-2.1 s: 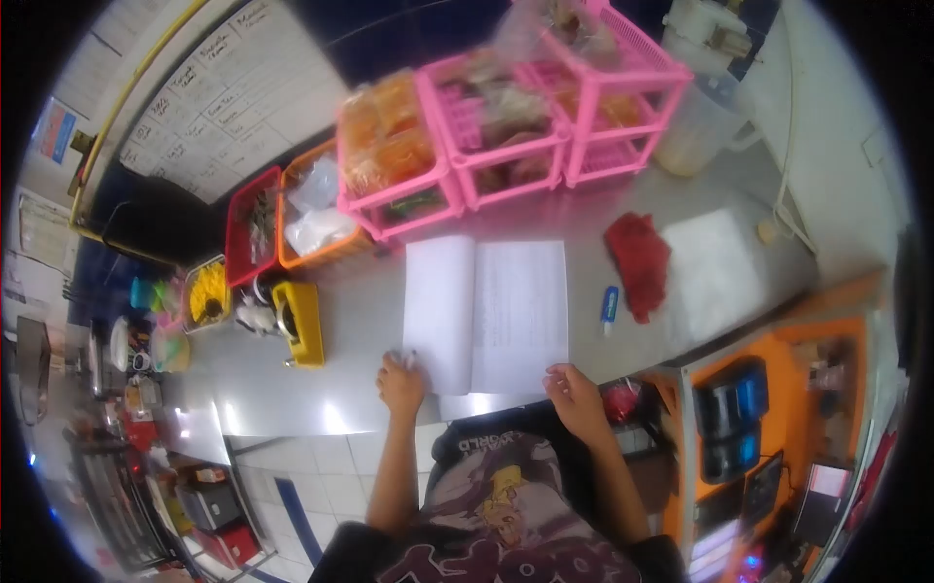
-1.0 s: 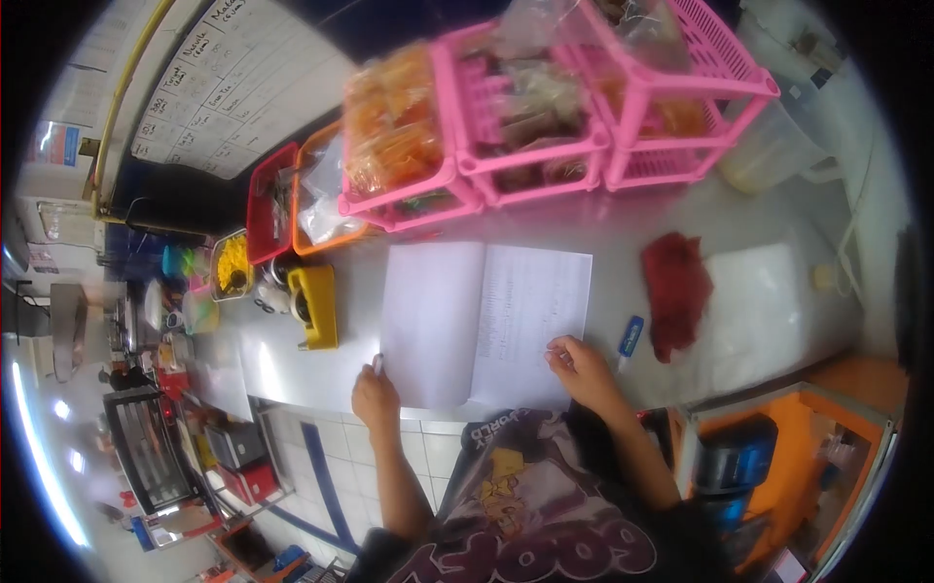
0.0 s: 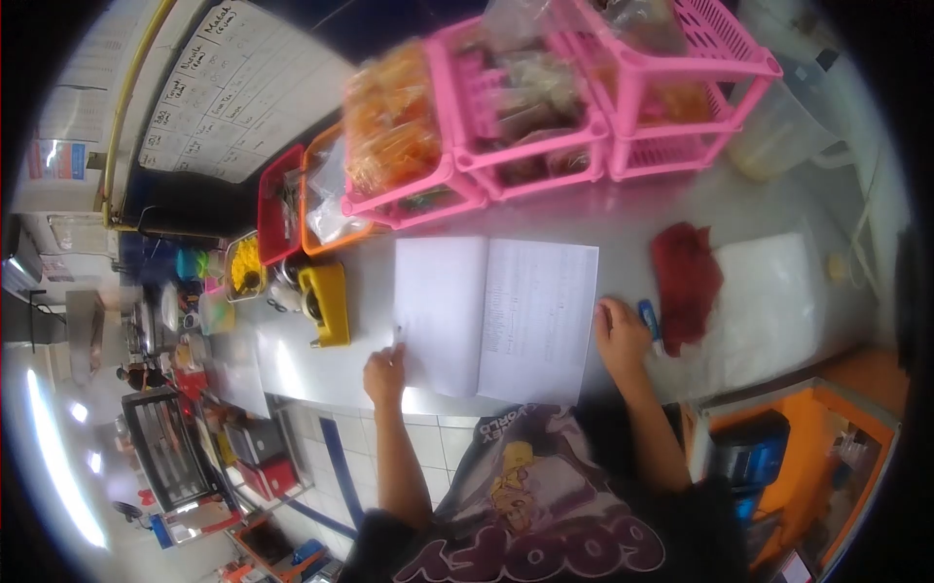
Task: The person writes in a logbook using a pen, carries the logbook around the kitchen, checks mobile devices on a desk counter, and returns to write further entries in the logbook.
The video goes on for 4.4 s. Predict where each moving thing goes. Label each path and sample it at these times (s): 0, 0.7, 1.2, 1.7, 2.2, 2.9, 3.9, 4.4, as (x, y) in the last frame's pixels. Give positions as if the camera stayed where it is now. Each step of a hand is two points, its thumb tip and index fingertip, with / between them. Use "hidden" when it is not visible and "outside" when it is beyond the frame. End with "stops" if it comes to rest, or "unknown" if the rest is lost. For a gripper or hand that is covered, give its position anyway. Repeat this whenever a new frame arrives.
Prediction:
clear ballpoint pen: (395, 340) (480, 362) (490, 345) (517, 323) (523, 364) (493, 341) (497, 338) (521, 352)
left hand: (400, 346)/(394, 356) (503, 348)/(516, 372) (514, 328)/(526, 364) (536, 304)/(528, 294) (541, 349)/(520, 330) (522, 333)/(509, 320) (506, 310)/(498, 307) (536, 325)/(529, 319)
right hand: (599, 311)/(604, 304) (517, 395)/(524, 394) (536, 369)/(549, 398) (571, 286)/(566, 302) (543, 251)/(541, 236) (555, 217)/(556, 210) (554, 219)/(558, 217) (552, 225)/(559, 228)

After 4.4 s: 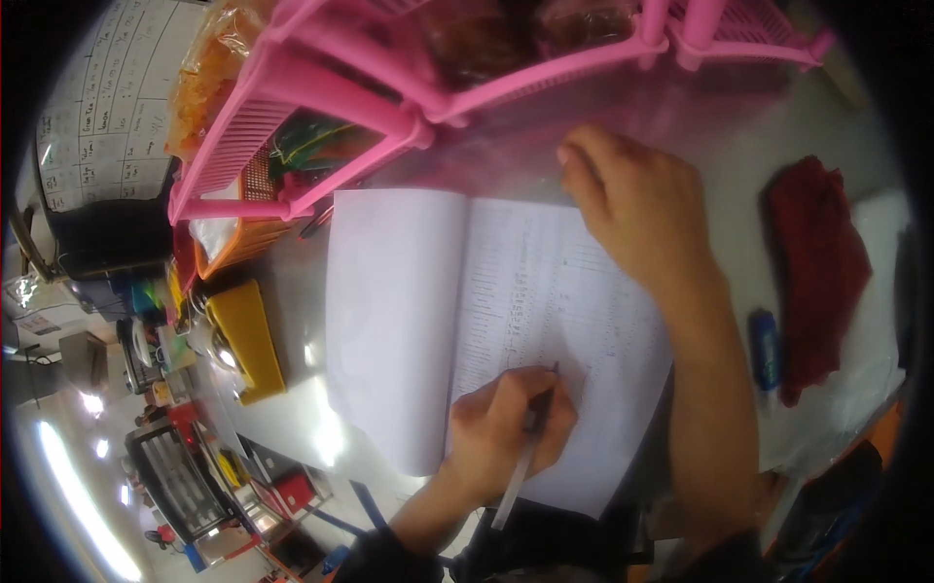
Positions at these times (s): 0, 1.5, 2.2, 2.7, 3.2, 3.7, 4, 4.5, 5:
clear ballpoint pen: (525, 452) (544, 439) (549, 434) (549, 440) (558, 452) (553, 435) stops
left hand: (557, 386)/(541, 381) (586, 374)/(567, 376) (592, 373)/(575, 374) (594, 379)/(578, 380) (581, 371)/(563, 373) (592, 366)/(572, 370) (593, 368)/(573, 371) (598, 369)/(576, 372) (600, 371)/(578, 372)

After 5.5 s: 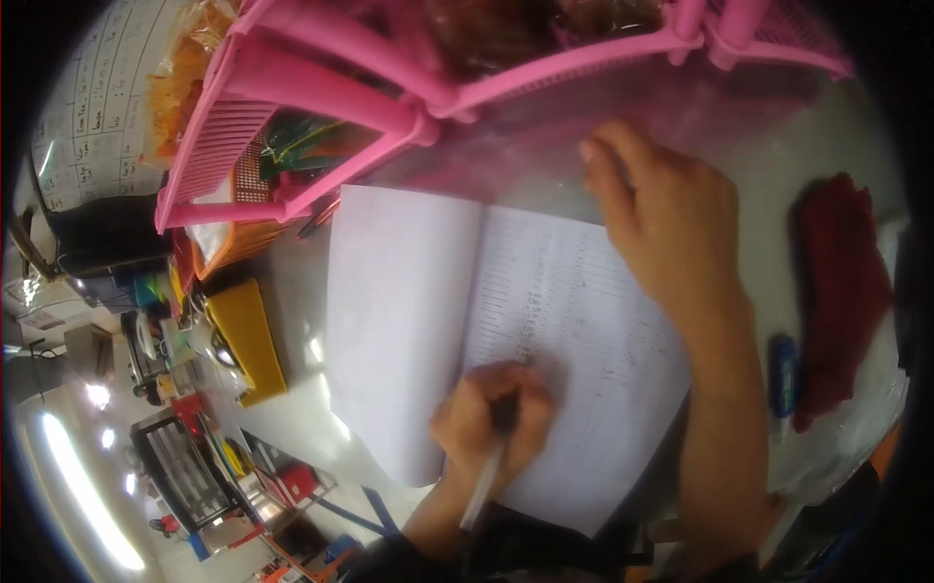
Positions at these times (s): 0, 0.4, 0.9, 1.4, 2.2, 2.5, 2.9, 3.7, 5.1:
clear ballpoint pen: (493, 455) (504, 454) (561, 460) (564, 456) (562, 461) (471, 426) (565, 456) (506, 438) (572, 463)
left hand: (536, 377)/(517, 384) (524, 373)/(505, 379) (606, 388)/(585, 393) (606, 385)/(588, 389) (609, 390)/(589, 392) (516, 355)/(504, 360) (613, 384)/(594, 386) (535, 362)/(519, 374) (614, 389)/(598, 395)

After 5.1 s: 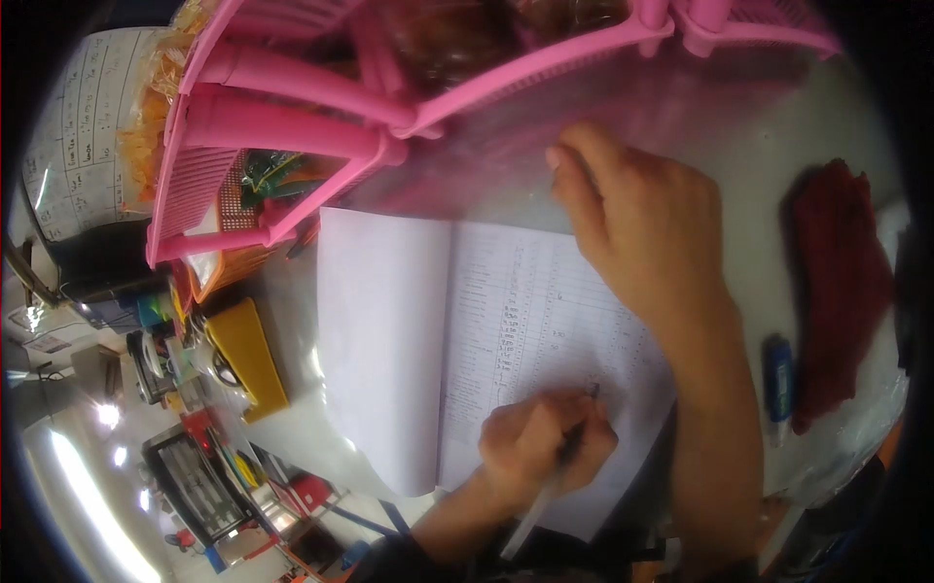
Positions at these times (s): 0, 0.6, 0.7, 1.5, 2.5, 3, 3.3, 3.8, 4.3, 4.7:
clear ballpoint pen: (553, 477) (552, 472) (551, 467) (543, 463) (551, 465) (549, 465) (461, 450) (551, 460) stops
left hand: (597, 402)/(578, 409) (593, 396)/(574, 406) (594, 393)/(573, 400) (587, 391)/(566, 397) (598, 392)/(573, 398) (599, 396)/(577, 404) (511, 373)/(494, 385) (596, 385)/(573, 392) stops

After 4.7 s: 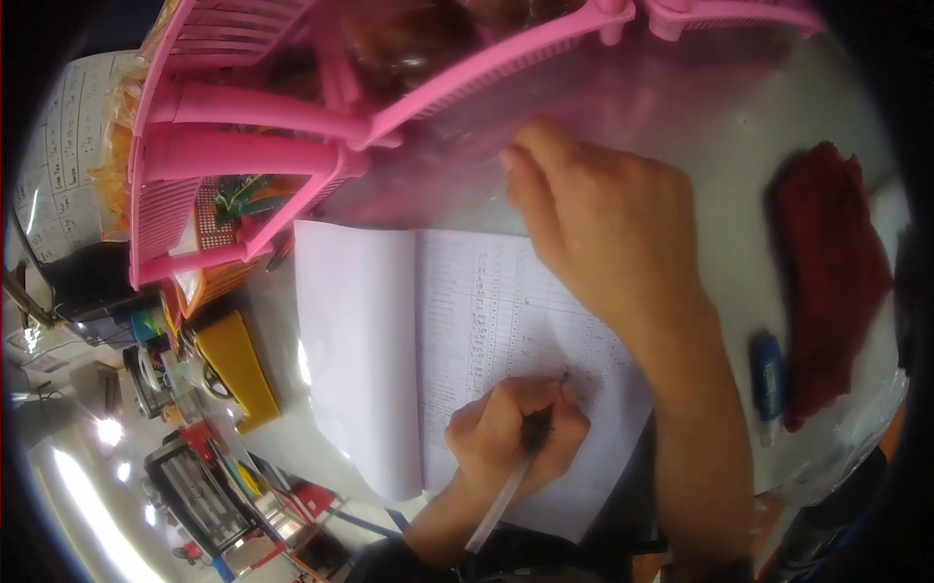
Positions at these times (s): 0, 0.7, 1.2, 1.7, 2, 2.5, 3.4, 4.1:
clear ballpoint pen: (520, 465) (414, 441) (491, 485) (519, 464) (521, 461) (521, 464) (515, 472) (423, 436)
left hand: (564, 390)/(546, 396) (449, 366)/(441, 374) (530, 393)/(502, 401) (564, 386)/(543, 392) (565, 386)/(544, 390) (567, 387)/(545, 391) (569, 393)/(544, 403) (436, 358)/(429, 369)

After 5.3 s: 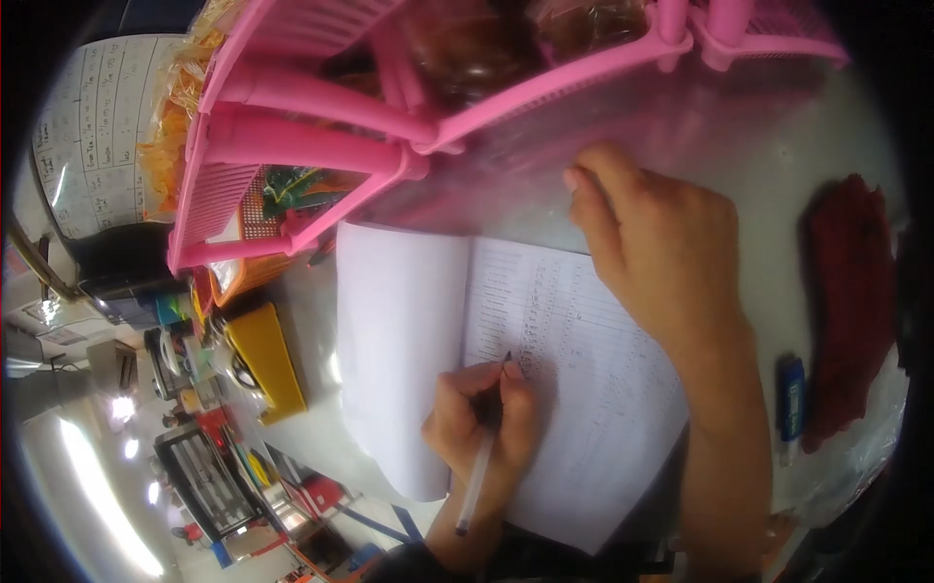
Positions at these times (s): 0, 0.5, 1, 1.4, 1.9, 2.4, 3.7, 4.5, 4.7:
clear ballpoint pen: (485, 446) (509, 458) (582, 489) (563, 467) (558, 465) (560, 464) hidden (486, 465) (534, 466)
left hand: (507, 369)/(494, 379) (540, 384)/(518, 391) (634, 414)/(615, 418) (607, 390)/(586, 399) stops

